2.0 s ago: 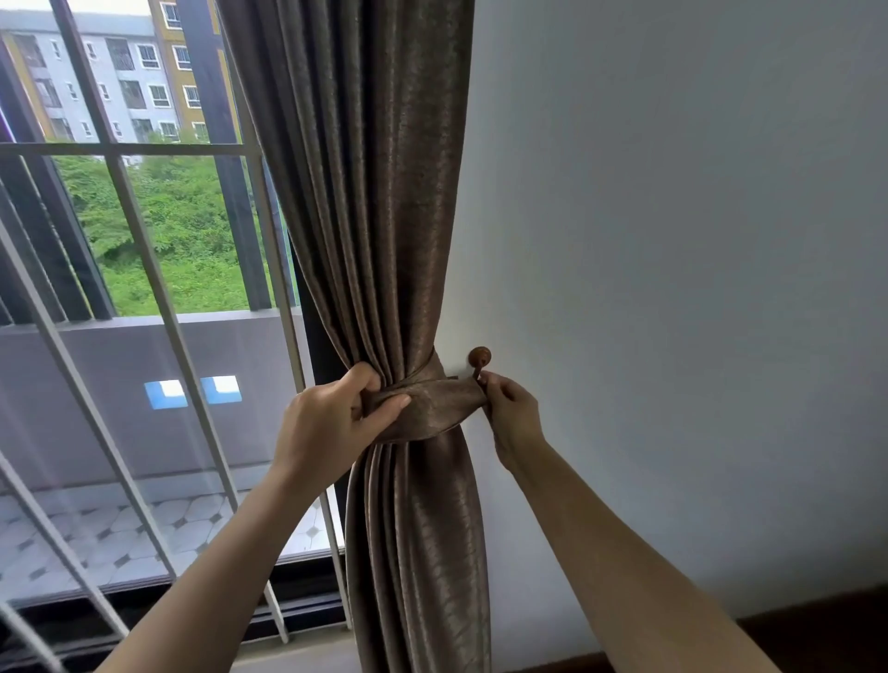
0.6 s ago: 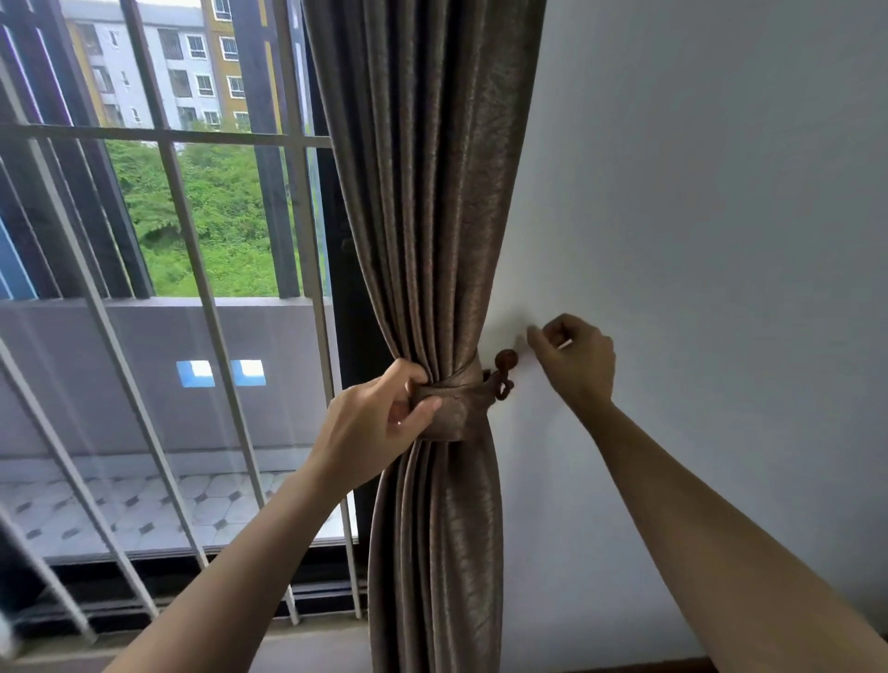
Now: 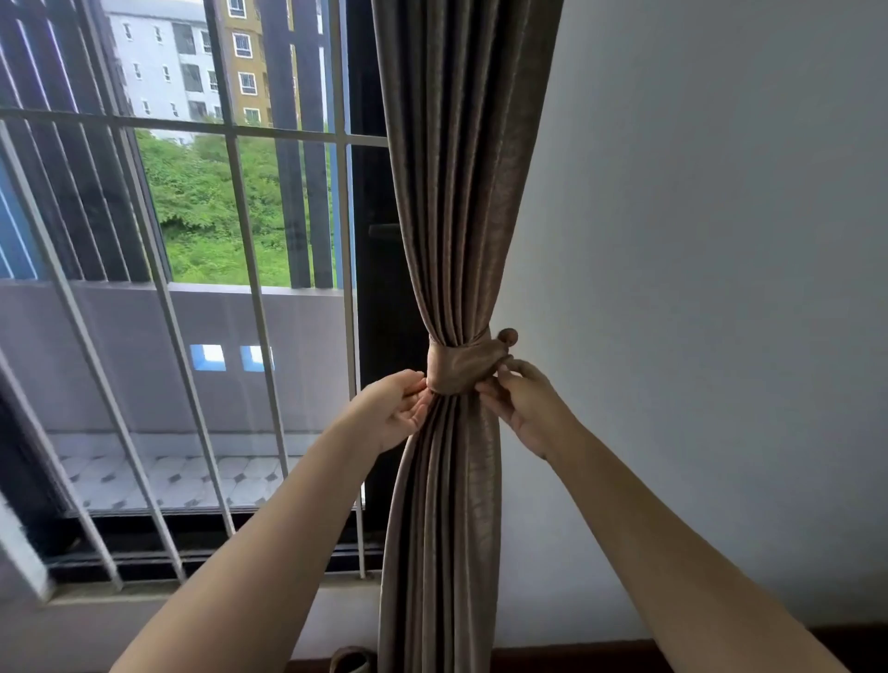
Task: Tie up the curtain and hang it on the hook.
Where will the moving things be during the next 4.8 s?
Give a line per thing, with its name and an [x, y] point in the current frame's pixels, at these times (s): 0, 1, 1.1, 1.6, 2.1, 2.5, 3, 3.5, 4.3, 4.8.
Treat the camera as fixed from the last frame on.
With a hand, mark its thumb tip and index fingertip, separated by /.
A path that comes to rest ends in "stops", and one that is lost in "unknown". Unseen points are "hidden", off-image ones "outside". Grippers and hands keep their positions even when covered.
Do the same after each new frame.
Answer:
brown pleated curtain: [461, 284] [461, 284] [461, 284] [461, 284] [461, 284] [472, 299] [467, 298] [480, 298] stops
brown fabric tieback: [459, 366] [468, 373] [469, 373] [463, 368] [467, 372] [474, 389] stops
left hand: [423, 380]/[431, 387] [443, 378]/[448, 382] [444, 381]/[449, 385] [435, 377]/[439, 372] [439, 375]/[447, 382] [430, 392]/[441, 391] [438, 416]/[435, 415] [430, 419]/[432, 418] [445, 440]/[430, 447] [446, 472]/[433, 488]
right hand: [499, 371]/[491, 365] [495, 381]/[491, 384] [493, 377]/[491, 383] [495, 367]/[494, 365] [489, 370]/[484, 387] [518, 391]/[504, 402] [466, 424]/[481, 429] [516, 434]/[512, 431] [490, 440]/[502, 431] [488, 470]/[500, 479]

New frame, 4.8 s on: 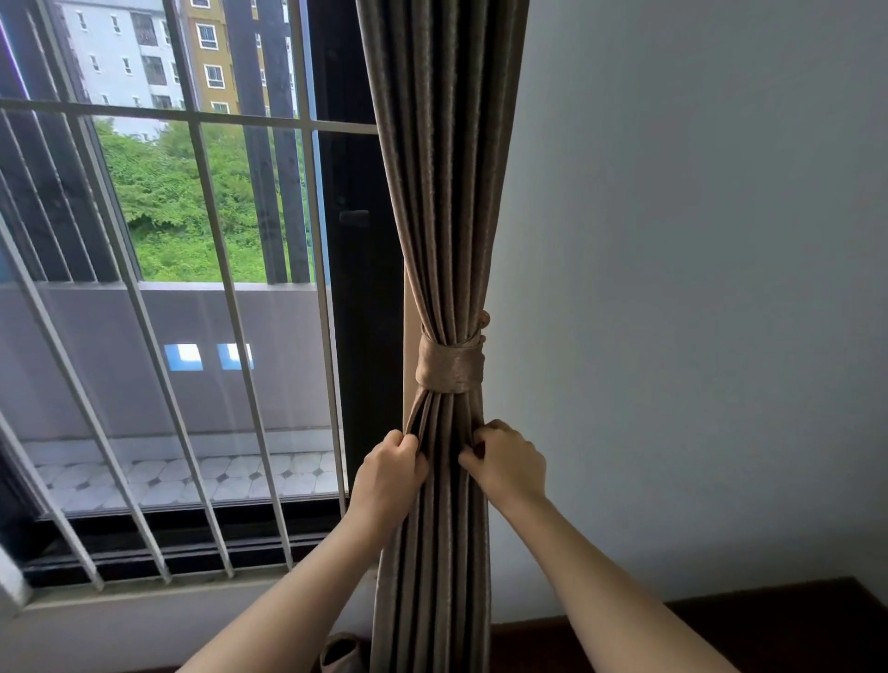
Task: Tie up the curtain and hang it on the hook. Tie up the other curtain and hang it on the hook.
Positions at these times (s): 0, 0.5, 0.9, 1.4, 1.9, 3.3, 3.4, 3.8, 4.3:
brown pleated curtain: [448, 282] [443, 283] [473, 293] [453, 288] [442, 285] hidden hidden hidden hidden
left hand: [423, 449]/[411, 464] [413, 450]/[405, 460] [440, 471]/[423, 481] [421, 425]/[408, 414] [370, 396]/[356, 403] outside outside outside outside
right hand: [463, 445]/[475, 453] [444, 451]/[457, 457] [503, 477]/[515, 484] [473, 429]/[484, 408] [445, 385]/[453, 384] outside outside outside outside

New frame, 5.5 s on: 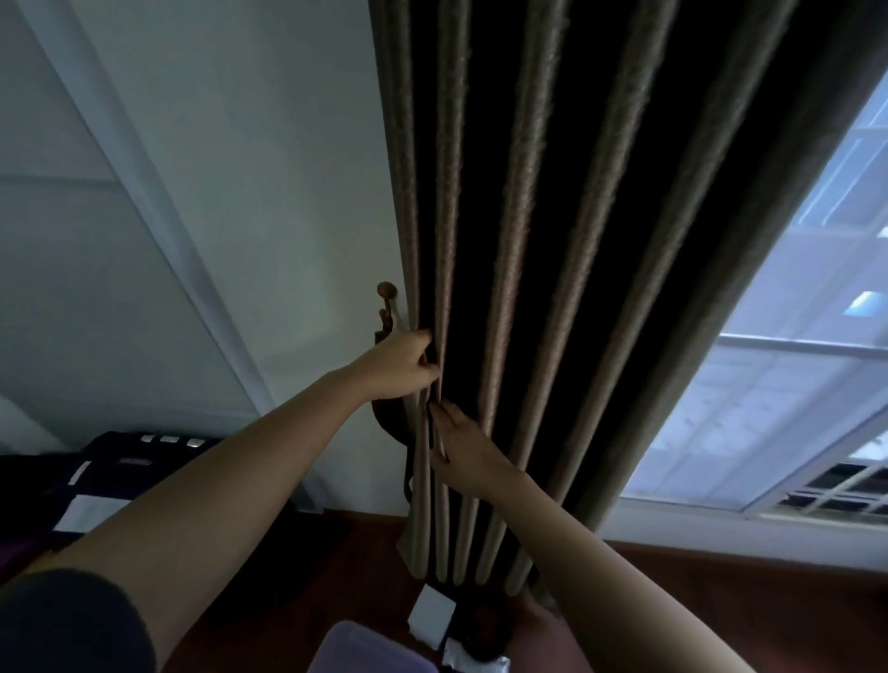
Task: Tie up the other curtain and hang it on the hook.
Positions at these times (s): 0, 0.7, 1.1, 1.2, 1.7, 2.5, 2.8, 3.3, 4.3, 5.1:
brown pleated curtain: [548, 291] [549, 296] [542, 295] [544, 295] [561, 289] [570, 272] [576, 277] [568, 279] [581, 274] [524, 270]
left hand: [438, 367]/[437, 365] [443, 364]/[439, 324] [440, 379]/[430, 350] [439, 378]/[435, 371] [449, 351]/[446, 357] [476, 324]/[472, 346] [482, 329]/[483, 353] [510, 335]/[485, 354] [529, 348]/[516, 354] [513, 327]/[504, 351]
right hand: [430, 451]/[433, 399] [468, 420]/[478, 360] [470, 442]/[474, 381] [462, 457]/[463, 395] [449, 460]/[447, 406] [550, 323]/[574, 296] [495, 388]/[489, 372] [479, 413]/[479, 368] [511, 410]/[504, 370] [547, 379]/[533, 348]

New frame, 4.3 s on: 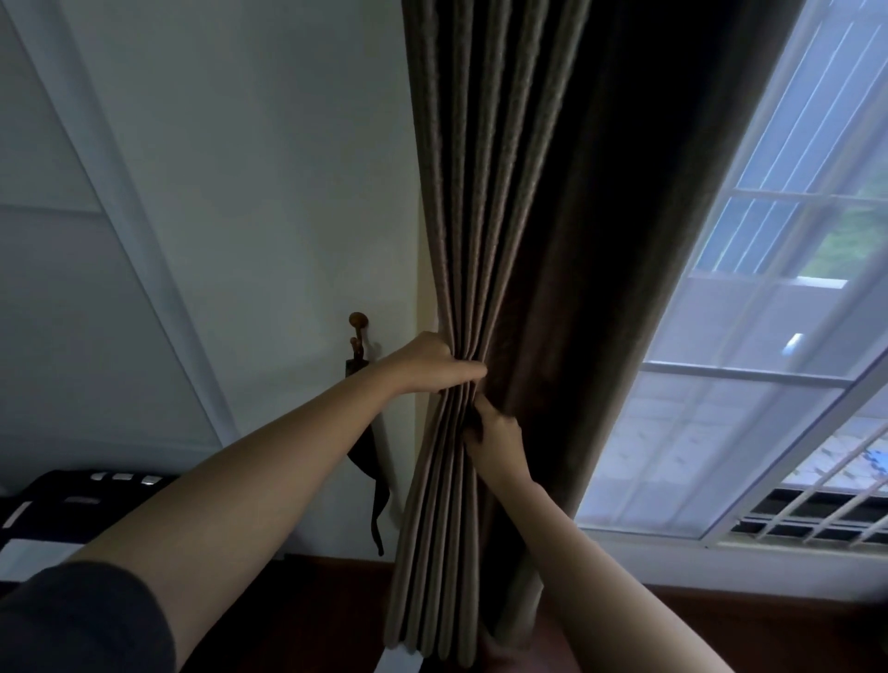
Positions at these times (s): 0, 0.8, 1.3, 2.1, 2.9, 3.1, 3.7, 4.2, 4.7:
brown pleated curtain: [534, 305] [484, 302] [482, 302] [475, 296] [470, 290] [467, 289] [481, 290] [345, 274] [278, 272]
brown fabric tieback: [364, 451] [364, 451] [364, 451] [364, 451] [364, 451] [364, 451] [364, 451] [359, 431] [355, 416]
left hand: [486, 367]/[475, 374] [471, 348]/[462, 369] [504, 363]/[490, 359] [472, 345]/[477, 363] [468, 336]/[466, 343] [469, 352]/[481, 342] [513, 352]/[504, 331] [385, 335]/[376, 314] [319, 320]/[307, 297]
right hand: [472, 430]/[466, 392] [504, 399]/[491, 370] [466, 427]/[466, 362] [513, 304]/[480, 298] [507, 317]/[473, 308] [492, 364]/[466, 350] [479, 365]/[459, 355] [424, 335]/[419, 329] [344, 379]/[338, 380]

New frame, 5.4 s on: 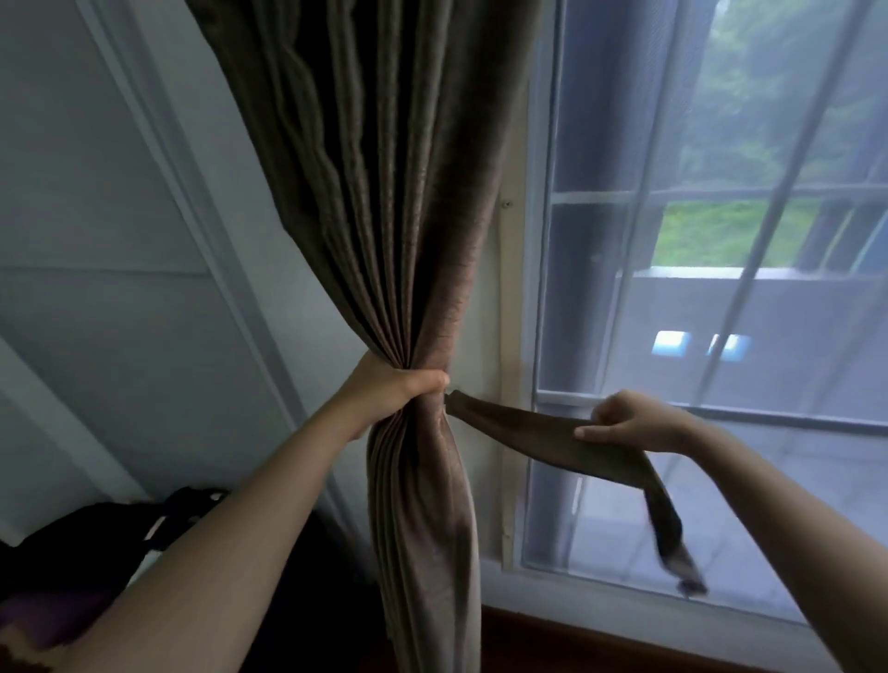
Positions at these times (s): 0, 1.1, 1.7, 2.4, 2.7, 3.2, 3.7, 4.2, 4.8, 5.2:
brown pleated curtain: [411, 319] [590, 313] [581, 318] [572, 344] [574, 356] [564, 359] stops
brown fabric tieback: [583, 447] [548, 496] [528, 437] [560, 443] [574, 465] [561, 455] [563, 467] [561, 468] [562, 467] [568, 460]
left hand: [454, 381]/[442, 355] [619, 372]/[598, 350] [619, 388]/[597, 359] [535, 381]/[538, 380] [561, 423]/[574, 397] [583, 472]/[575, 437] [589, 480]/[585, 439] [527, 451]/[541, 460] [533, 459]/[537, 470] [558, 447]/[546, 412]
right hand: [575, 434]/[603, 445] [580, 443]/[588, 425] [551, 417]/[586, 416] [554, 438]/[587, 435] [564, 478]/[585, 446] [591, 456]/[586, 433] [583, 460]/[595, 452] [592, 452]/[621, 458] [591, 444]/[633, 432] [612, 426]/[631, 443]

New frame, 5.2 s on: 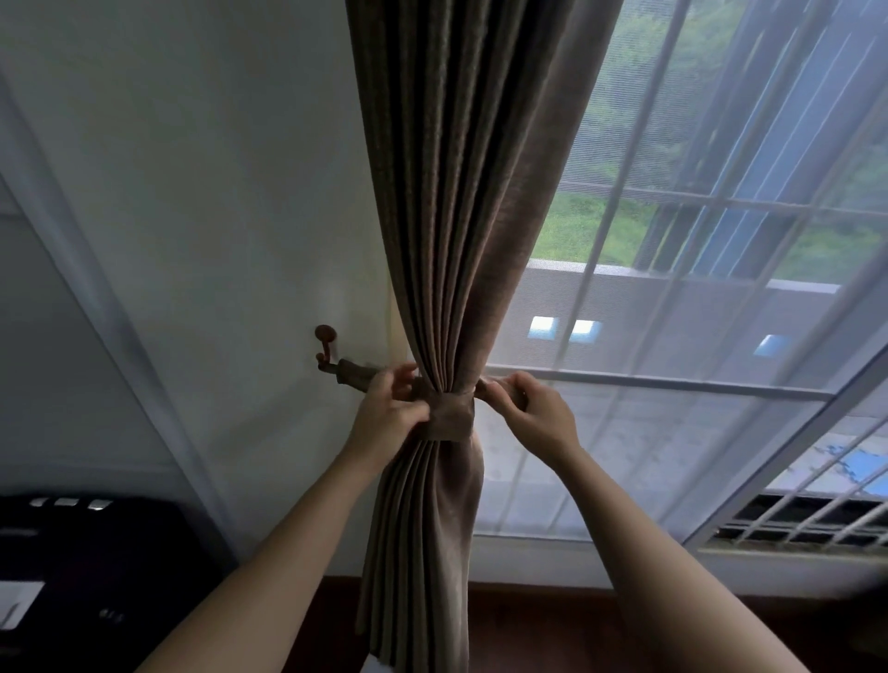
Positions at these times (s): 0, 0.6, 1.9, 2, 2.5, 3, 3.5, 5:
brown pleated curtain: [450, 326] [453, 324] [448, 334] [447, 335] [441, 337] [434, 338] [426, 321] [411, 300]
brown fabric tieback: [448, 416] [453, 406] [452, 428] [451, 429] [443, 428] [432, 432] [396, 398] [387, 380]
left hand: [440, 404]/[429, 374] [467, 400]/[434, 376] [457, 451]/[433, 458] [445, 441]/[427, 452] [425, 431]/[413, 433] [406, 438]/[397, 435] [327, 405]/[337, 402] [333, 368]/[330, 363]
right hand: [486, 385]/[502, 399] [499, 390]/[515, 398] [437, 515]/[425, 475] [436, 530]/[429, 473] [465, 412]/[454, 441] [443, 463]/[457, 416] [371, 428]/[434, 392] [363, 414]/[415, 378]

